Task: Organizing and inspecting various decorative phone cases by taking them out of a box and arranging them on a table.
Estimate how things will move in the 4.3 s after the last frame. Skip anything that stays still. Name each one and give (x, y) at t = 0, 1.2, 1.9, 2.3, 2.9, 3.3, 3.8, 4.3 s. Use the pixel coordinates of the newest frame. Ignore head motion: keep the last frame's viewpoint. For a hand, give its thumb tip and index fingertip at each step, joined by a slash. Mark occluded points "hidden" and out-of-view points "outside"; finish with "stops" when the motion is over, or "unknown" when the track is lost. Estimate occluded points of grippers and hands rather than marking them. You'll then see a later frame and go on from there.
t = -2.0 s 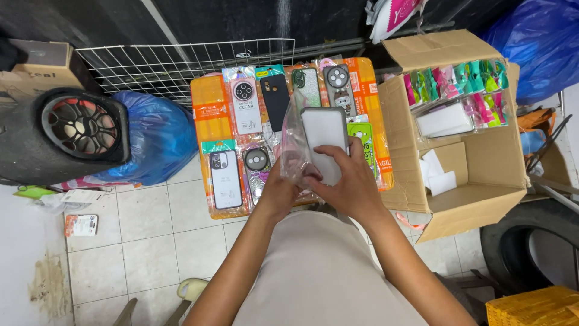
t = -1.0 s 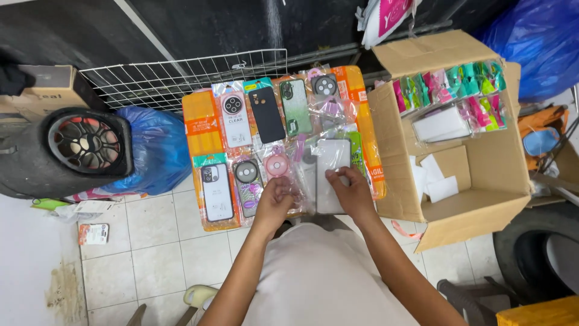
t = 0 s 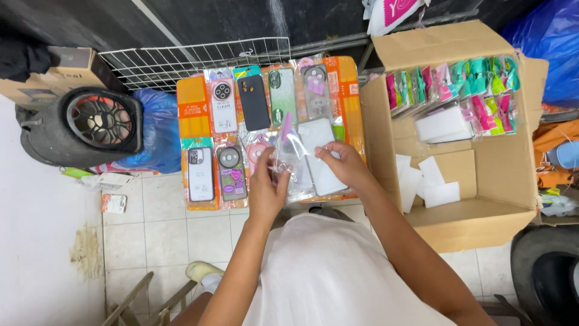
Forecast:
grey phone case with white foam insert: (323, 158) (340, 198) (343, 183) (334, 177) (324, 188) (327, 199) (321, 176) (321, 183)
clear plastic sleeve with purple tab: (303, 140) (314, 132) (312, 112) (310, 94) (318, 120) (327, 188) (321, 170) (321, 177)
left hand: (285, 171)/(274, 155) (304, 172)/(307, 150) (311, 151)/(319, 128) (312, 154)/(320, 132) (300, 178)/(297, 163) (304, 206)/(301, 220) (296, 183)/(303, 193) (299, 182)/(302, 183)
right hand: (317, 153)/(317, 160) (345, 190)/(343, 181) (351, 172)/(347, 165) (347, 167)/(346, 152) (348, 183)/(342, 192) (353, 208)/(349, 215) (360, 182)/(348, 188) (348, 182)/(345, 179)

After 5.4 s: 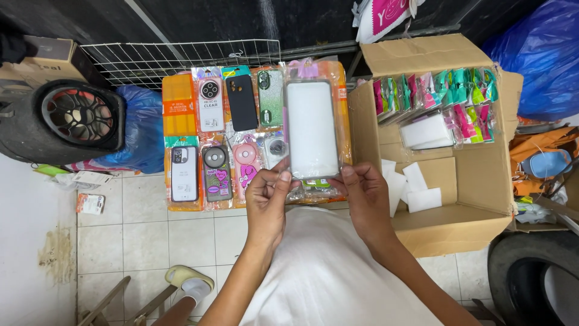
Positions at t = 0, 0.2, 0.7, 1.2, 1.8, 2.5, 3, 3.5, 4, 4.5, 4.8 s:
grey phone case with white foam insert: (311, 129) (315, 123) (313, 123) (330, 139) (345, 167) (420, 128) stops
clear plastic sleeve with purple tab: (312, 125) (316, 113) (313, 111) (333, 127) (351, 155) (429, 127) stops
lime green phone case: (322, 149) (322, 149) (322, 149) (322, 149) (322, 149) (322, 149) (322, 149) (322, 149) (322, 149) (319, 150) (309, 152)
white foam insert: (395, 190) (395, 190) (395, 190) (395, 190) (395, 190) (395, 190) (395, 190) (396, 185) (421, 175) (343, 164) (323, 164)
left hand: (285, 174)/(286, 181) (286, 174)/(287, 180) (286, 176)/(280, 184) (298, 185)/(296, 178) (310, 187)/(311, 186) (233, 235)/(236, 235) (237, 233)/(240, 232) (245, 226)/(248, 224) (264, 206)/(267, 206) (324, 165)/(311, 156) (316, 160)/(308, 154)
right hand: (347, 167)/(343, 174) (348, 169)/(344, 178) (337, 178)/(340, 151) (340, 171)/(324, 182) (367, 171)/(362, 161) (427, 129)/(425, 133) (435, 141)/(437, 141) (396, 183)/(409, 185) (428, 170)/(421, 171) (355, 159)/(346, 161) (335, 159)/(321, 158)

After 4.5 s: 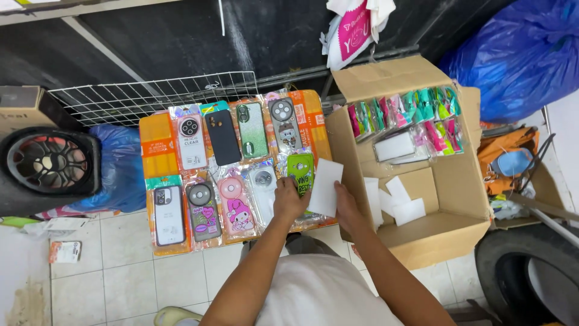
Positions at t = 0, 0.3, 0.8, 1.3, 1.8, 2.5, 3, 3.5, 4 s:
lime green phone case: (301, 177) (291, 180) (288, 202) (291, 220) (377, 211) (357, 206) (338, 209) (299, 245) (285, 259)
white foam insert: (326, 187) (306, 191) (287, 204) (291, 222) (377, 212) (358, 207) (337, 211) (299, 248) (285, 260)
clear plastic sleeve with pale pink tab: hidden hidden hidden (300, 176) (304, 185) (266, 192) (218, 202) (247, 194) (253, 194)
left hand: (308, 192)/(294, 184) (299, 188)/(291, 183) (285, 207)/(283, 194) (278, 226)/(286, 224) (313, 230)/(317, 215) (232, 212)/(235, 208) (197, 222)/(199, 218) (256, 244)/(257, 225) (258, 252)/(259, 236)
right hand: (337, 183)/(328, 184) (318, 186)/(304, 186) (294, 204)/(308, 184) (300, 218)/(298, 211) (387, 210)/(381, 205) (369, 206)/(359, 196) (344, 212)/(335, 204) (299, 244)/(298, 237) (284, 250)/(289, 243)

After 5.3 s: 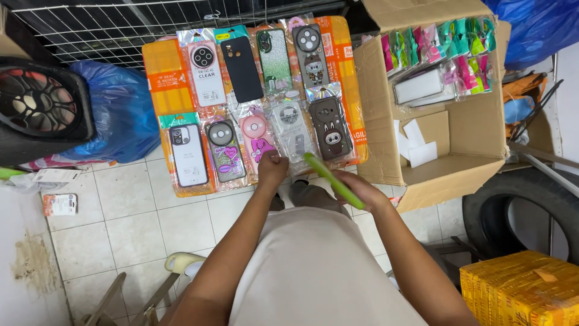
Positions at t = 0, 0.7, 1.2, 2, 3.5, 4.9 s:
lime green phone case: (334, 180) (320, 186) (318, 180) (306, 185) (354, 116) (402, 84)
white foam insert: hidden (322, 185) (319, 180) (306, 187) hidden (402, 85)
clear plastic sleeve with pale pink tab: (293, 131) (290, 125) (265, 133) (273, 123) (342, 112) (380, 81)
left hand: (285, 160)/(277, 151) (283, 165)/(287, 163) (280, 170)/(284, 171) (283, 178)/(290, 174) (320, 130)/(328, 126) (395, 129)/(389, 135)
right hand: (340, 171)/(325, 176) (323, 176)/(321, 170) (322, 170)/(317, 166) (325, 168)/(318, 162) (394, 121)/(398, 110) (424, 123)/(412, 122)

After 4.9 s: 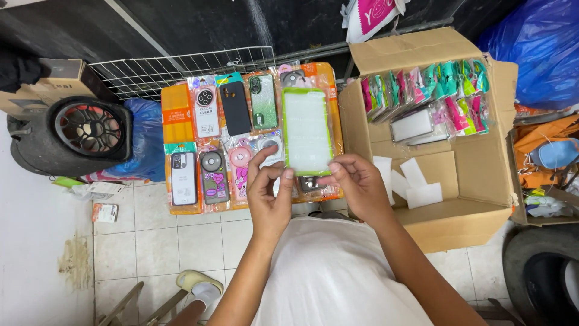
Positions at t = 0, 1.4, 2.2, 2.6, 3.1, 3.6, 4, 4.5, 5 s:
lime green phone case: (307, 131) (315, 103) (308, 113) (331, 146) (414, 142) (408, 124) stops
white foam insert: (307, 132) (315, 105) (309, 115) (331, 148) (412, 142) (405, 124) stops
clear plastic sleeve with pale pink tab: (307, 127) (313, 89) (306, 101) (335, 137) (422, 136) (417, 122) stops
brown cartoon bunny phone case: (310, 181) (310, 181) (310, 181) (310, 181) (310, 181) (310, 181) (310, 181) (310, 181) (308, 156)
left hand: (290, 170)/(289, 176) (286, 158)/(288, 159) (306, 151)/(306, 141) (312, 169)/(313, 162) (260, 227)/(260, 221) (230, 262)/(228, 262) (240, 238)/(240, 238) (287, 184)/(282, 181) (324, 162)/(303, 154)
right hand: (335, 168)/(330, 165) (355, 148)/(347, 150) (339, 152)/(339, 138) (354, 153)/(347, 142) (416, 146)/(418, 150) (410, 130)/(412, 134) (390, 153)/(402, 150) (383, 174)/(391, 171) (395, 178)/(397, 174)

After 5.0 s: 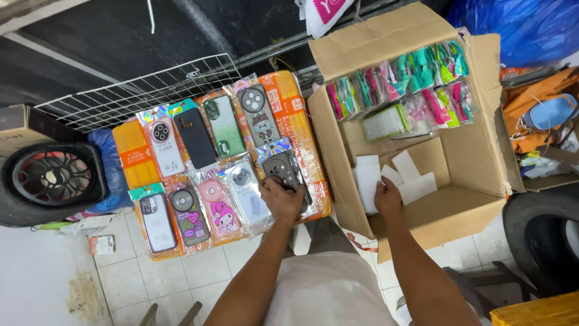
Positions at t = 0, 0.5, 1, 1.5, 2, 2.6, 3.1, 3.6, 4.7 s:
brown cartoon bunny phone case: (284, 178) (277, 196) (281, 207) (249, 220) (331, 188) (374, 239) (374, 231) (376, 225) (183, 234)
white foam insert: (368, 182) (320, 185) (277, 212) (244, 227) (323, 195) (370, 243) (372, 235) (374, 230) (165, 253)
clear plastic sleeve: hidden hidden hidden (266, 190) (264, 200) (275, 186) (281, 185) (276, 190) (187, 280)
left hand: (300, 188)/(276, 182) (264, 207)/(271, 180) (275, 202)/(269, 186) (245, 221)/(240, 214) (279, 234)/(275, 221) (287, 224)/(288, 219) (291, 233)/(293, 212) (280, 224)/(282, 218) (175, 268)/(168, 249)
right hand: (380, 182)/(382, 175) (341, 175)/(339, 164) (287, 201)/(296, 177) (261, 232)/(260, 220) (322, 214)/(324, 202) (369, 251)/(365, 243) (370, 244)/(366, 236) (372, 242)/(367, 232) (205, 257)/(199, 245)

